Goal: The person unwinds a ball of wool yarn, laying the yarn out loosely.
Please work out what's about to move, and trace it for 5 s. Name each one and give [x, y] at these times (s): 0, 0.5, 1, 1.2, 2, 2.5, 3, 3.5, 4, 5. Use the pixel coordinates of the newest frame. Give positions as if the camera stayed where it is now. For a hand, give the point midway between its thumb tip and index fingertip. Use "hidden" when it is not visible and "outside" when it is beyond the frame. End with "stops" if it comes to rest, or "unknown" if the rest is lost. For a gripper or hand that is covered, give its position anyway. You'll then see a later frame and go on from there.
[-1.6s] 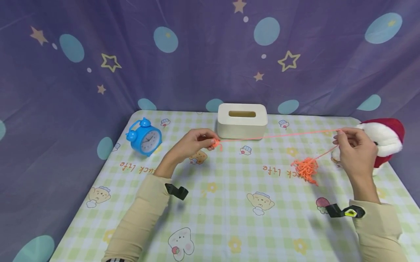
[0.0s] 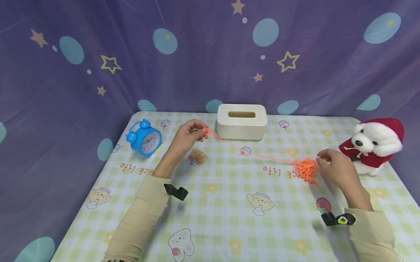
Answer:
orange wool yarn: [207, 132] [210, 133] [213, 135] [214, 135] [214, 136] [214, 144] [216, 146] [216, 149] [214, 150] [213, 153]
left hand: [202, 128] [206, 131] [209, 132] [209, 132] [209, 133] [212, 139] [212, 141] [215, 143] [213, 143] [211, 147]
right hand: [312, 157] [273, 141] [229, 146] [223, 150] [247, 140] [255, 134] [256, 134] [263, 130] [275, 126] [303, 120]

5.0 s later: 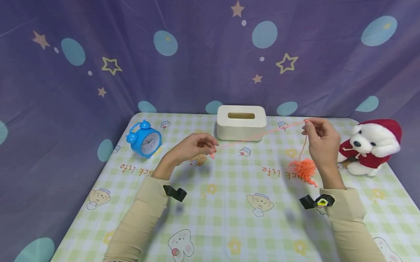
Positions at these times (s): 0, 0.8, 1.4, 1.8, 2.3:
orange wool yarn: [213, 154] [211, 155] [202, 146] [199, 149] [200, 151]
left hand: [211, 147] [207, 157] [198, 145] [196, 144] [195, 149]
right hand: [301, 121] [314, 121] [318, 128] [308, 141] [299, 151]

